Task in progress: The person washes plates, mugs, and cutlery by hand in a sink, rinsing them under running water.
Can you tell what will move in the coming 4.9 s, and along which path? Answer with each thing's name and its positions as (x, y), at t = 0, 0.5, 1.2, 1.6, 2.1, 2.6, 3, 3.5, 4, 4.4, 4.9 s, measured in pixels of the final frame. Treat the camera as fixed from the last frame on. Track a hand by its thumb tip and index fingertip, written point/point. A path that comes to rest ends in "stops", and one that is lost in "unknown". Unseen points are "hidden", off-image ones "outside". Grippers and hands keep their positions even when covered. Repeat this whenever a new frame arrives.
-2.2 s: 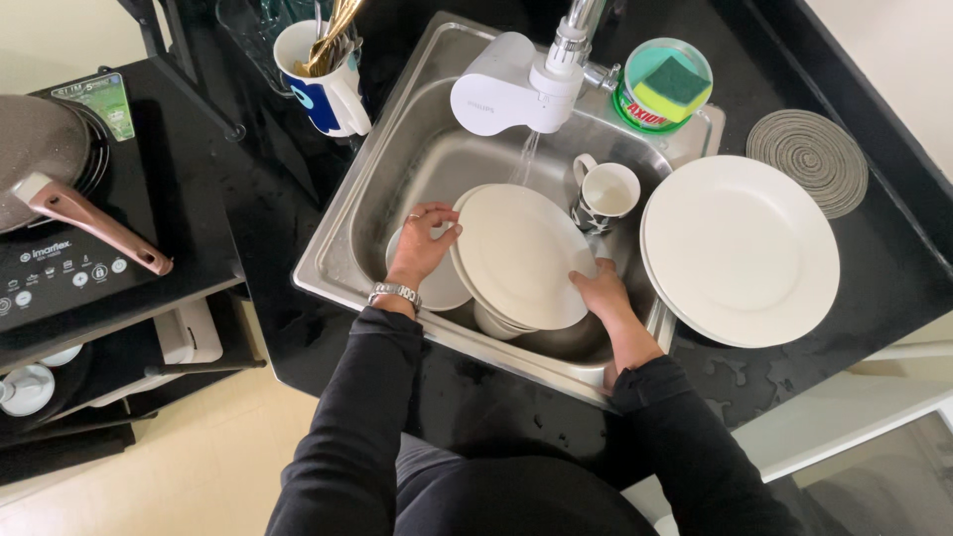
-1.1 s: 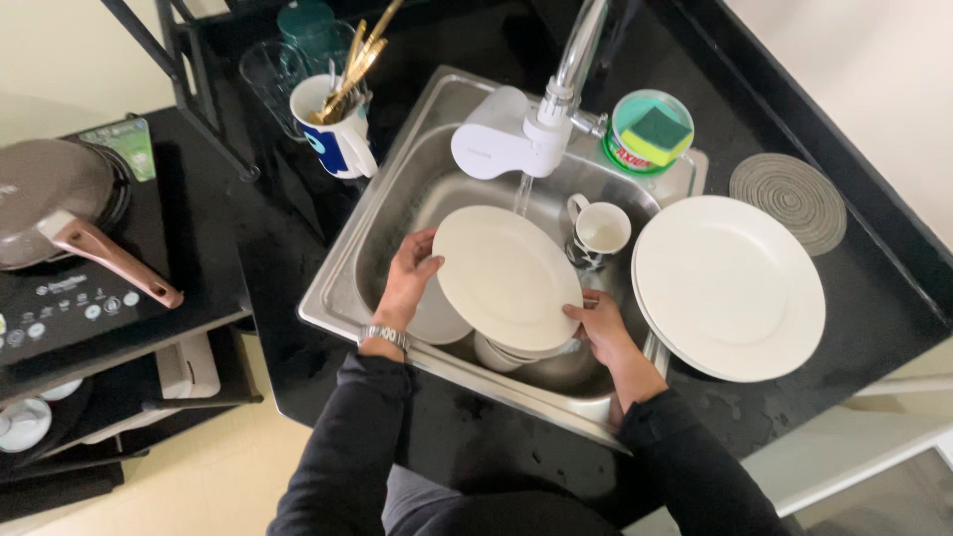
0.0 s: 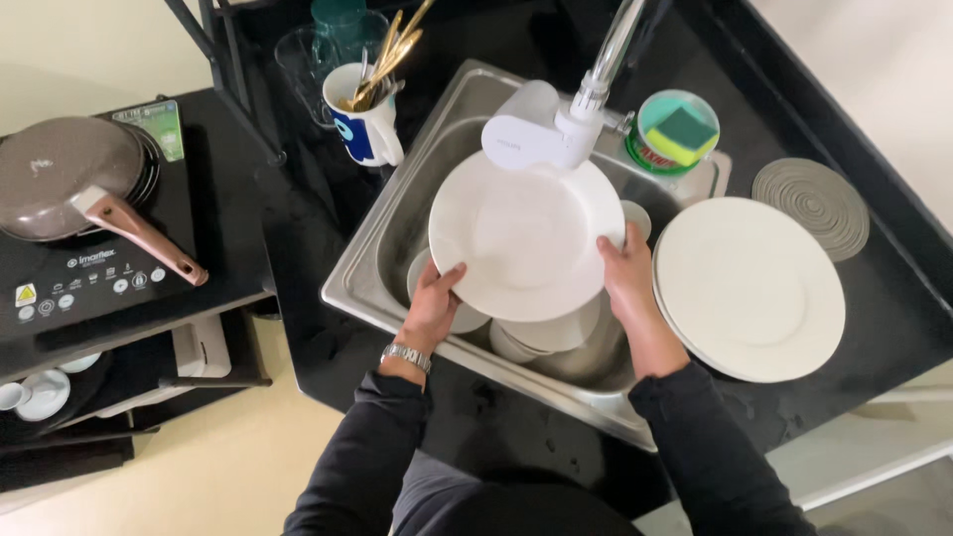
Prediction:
white dinner plate: (526, 234) (498, 212) (508, 219) (513, 225) (522, 238) (522, 231) (539, 240) (636, 256) (612, 293) (534, 288) (532, 238)
left hand: (465, 262)/(458, 244) (458, 259)/(443, 239) (459, 260)/(450, 243) (459, 258)/(455, 245) (463, 261)/(465, 254) (464, 262)/(467, 253) (467, 265)/(471, 256) (542, 240)/(545, 253) (504, 233)/(518, 256) (412, 226)/(474, 247) (460, 243)/(468, 247)
right hand: (598, 236)/(619, 220) (523, 270)/(546, 230) (499, 279)/(514, 230) (508, 209)/(535, 169) (526, 223)/(534, 184) (475, 261)/(466, 226) (589, 198)/(618, 159) (698, 240)/(696, 223) (675, 301)/(673, 285) (604, 300)/(566, 289) (617, 266)/(571, 247)

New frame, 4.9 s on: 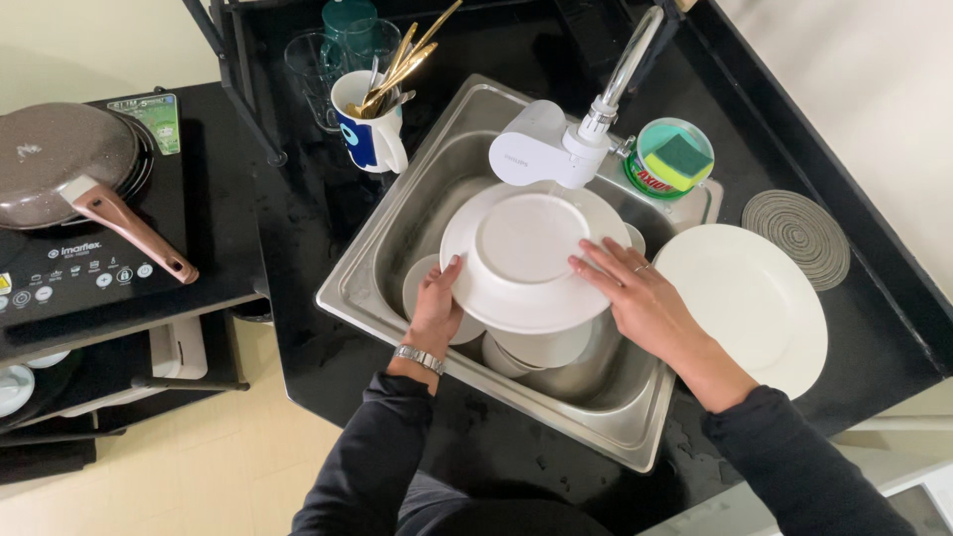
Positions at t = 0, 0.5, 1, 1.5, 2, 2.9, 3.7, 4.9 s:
white dinner plate: (535, 253) (526, 230) (529, 237) (522, 234) (529, 246) (525, 242) (534, 248) (639, 293)
left hand: (462, 254)/(469, 259) (465, 252)/(466, 255) (471, 257)/(472, 260) (467, 257)/(469, 259) (473, 263)/(475, 265) (465, 260)/(467, 260) (465, 261)/(469, 260) (512, 294)/(518, 286)
right hand: (617, 286)/(574, 264) (558, 271)/(564, 229) (485, 237)/(492, 195) (540, 270)/(568, 227) (499, 205)/(500, 170) (559, 238)/(579, 208) (537, 237)/(549, 195) (670, 278)/(680, 290)

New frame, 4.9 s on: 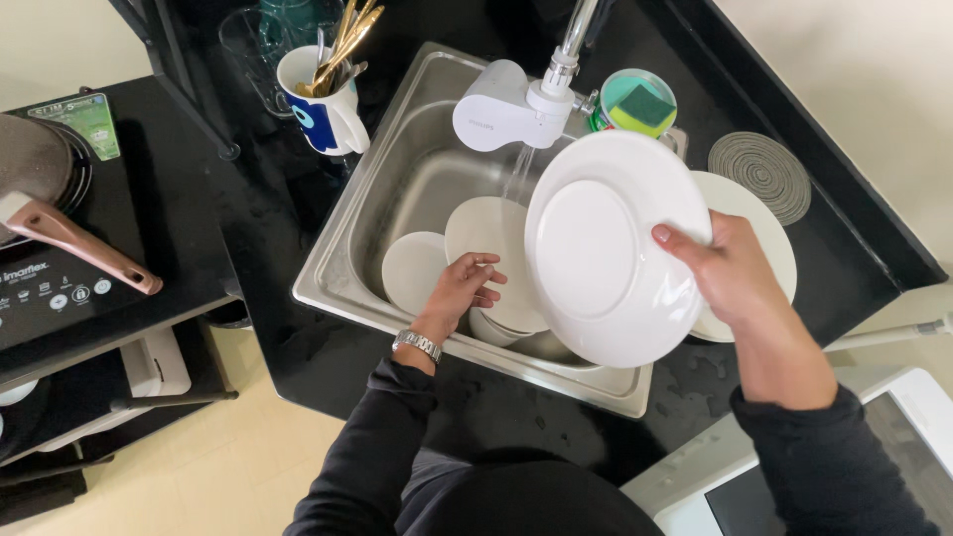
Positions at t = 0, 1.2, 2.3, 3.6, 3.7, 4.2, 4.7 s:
white dinner plate: (615, 249) (748, 193) (715, 254) (722, 246) stops
left hand: (490, 268)/(495, 259) (491, 269)/(499, 263) (490, 273)/(497, 263) (570, 280)/(596, 239) (519, 266)/(530, 235) (614, 293)/(613, 276) (687, 379)/(667, 378)
right hand: (643, 231)/(654, 242) (777, 238)/(797, 240) (649, 306)/(649, 269) (697, 191)/(647, 171) (550, 231)/(542, 200) (622, 114)/(622, 97) (687, 80)/(680, 69)

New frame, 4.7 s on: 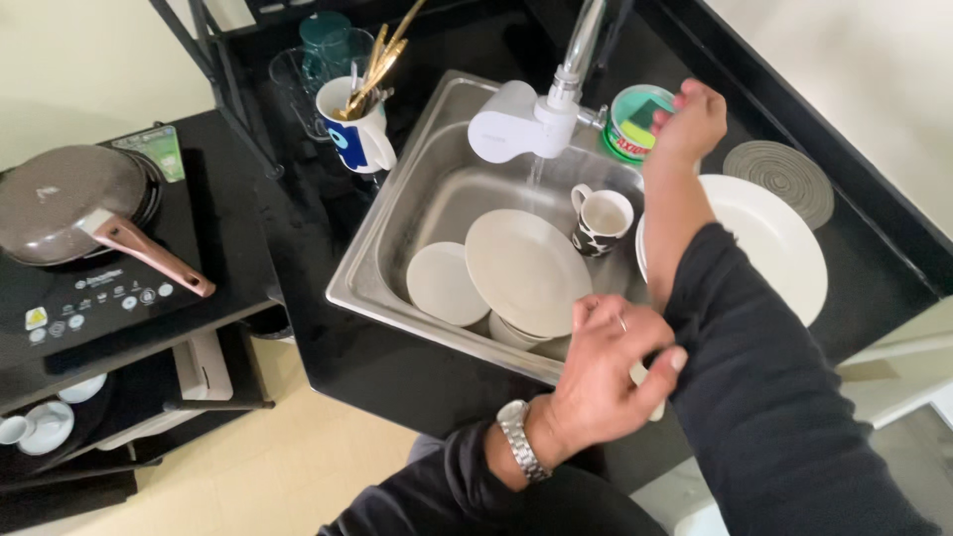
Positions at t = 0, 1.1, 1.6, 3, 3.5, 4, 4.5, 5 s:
white dinner plate: (529, 272) (529, 272) (529, 272) (529, 272) (523, 273) (526, 272) (521, 267) (503, 261)
left hand: (678, 354)/(663, 357) (405, 185)/(406, 186) (461, 211)/(461, 212) (473, 232)/(479, 222) (475, 265)/(457, 256) (478, 264)/(461, 253) (468, 255)/(453, 248) (432, 247)/(425, 240)
right hand: (691, 95)/(684, 85) (408, 319)/(417, 306) (330, 321)/(349, 320) (573, 337)/(563, 338) (581, 279)/(603, 280) (580, 287)/(582, 293) (573, 285)/(579, 293) (560, 272)/(567, 274)

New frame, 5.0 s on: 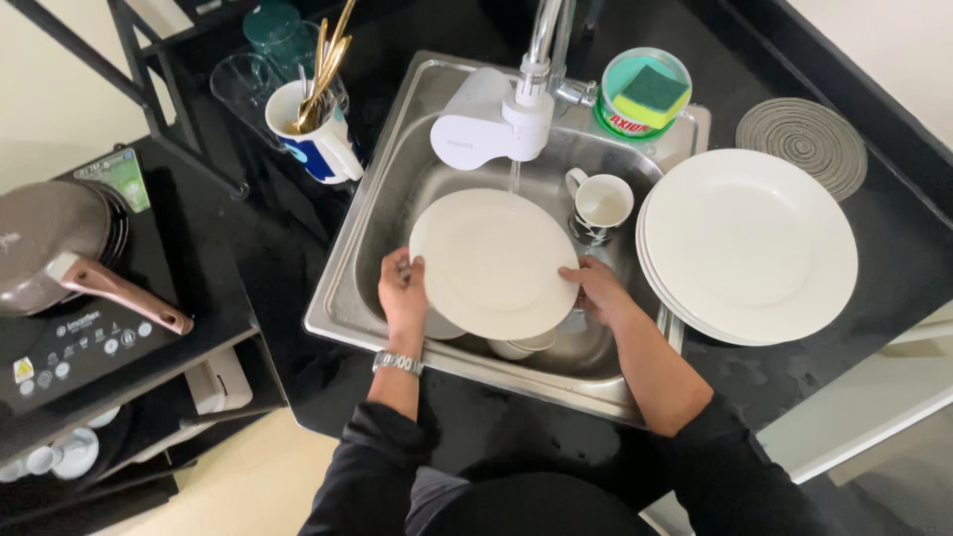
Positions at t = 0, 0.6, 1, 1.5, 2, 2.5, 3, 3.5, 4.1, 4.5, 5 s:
white dinner plate: (494, 264) (497, 246) (534, 242) (507, 237) (497, 236) (466, 221) (473, 228) (479, 230) (486, 234) (531, 258) (584, 281)
left hand: (415, 261)/(408, 253) (408, 251)/(405, 244) (453, 268)/(449, 255) (425, 269)/(418, 253) (435, 272)/(434, 258) (427, 273)/(422, 255) (431, 273)/(426, 255) (432, 271)/(430, 255) (426, 260)/(434, 251) (456, 276)/(467, 266) (435, 266)/(449, 255)
right hand: (558, 267)/(567, 264) (577, 240)/(589, 236) (607, 220)/(623, 214) (596, 213)/(606, 205) (565, 186)/(572, 172) (439, 235)/(428, 190) (493, 233)/(506, 190) (521, 197)/(554, 162) (557, 219)/(576, 176) (591, 253)/(604, 247) (645, 275)/(653, 266)

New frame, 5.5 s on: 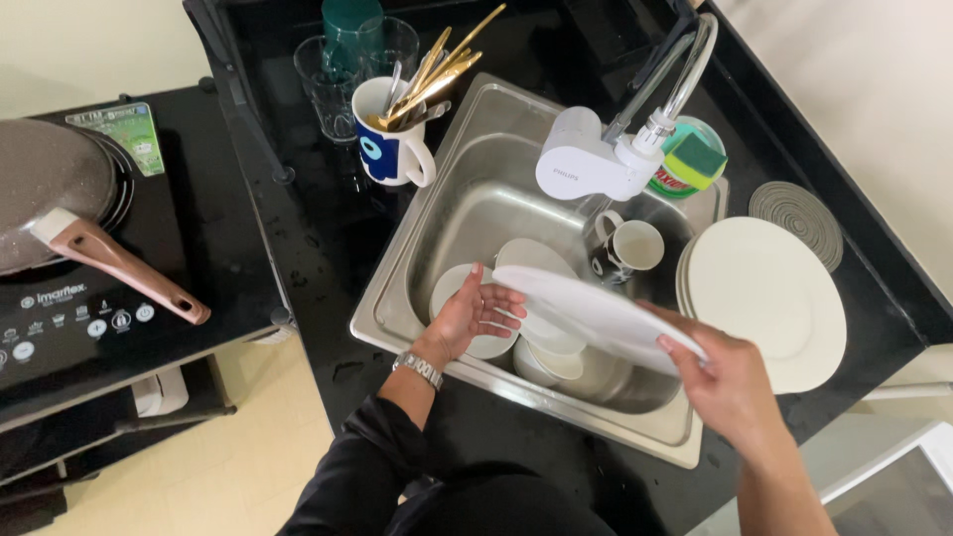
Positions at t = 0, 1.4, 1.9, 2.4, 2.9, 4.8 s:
white dinner plate: (600, 319) (550, 258) (585, 250) (579, 247) (576, 236) (914, 267)
left hand: (476, 262)/(523, 299) (492, 271)/(491, 259) (522, 254)/(524, 243) (512, 260)/(514, 247) (502, 251)/(505, 239) (540, 290)/(549, 284)
right hand: (667, 344)/(649, 308) (566, 259)/(586, 228) (540, 251)/(526, 215) (519, 239)/(506, 206) (628, 247)/(658, 210) outside

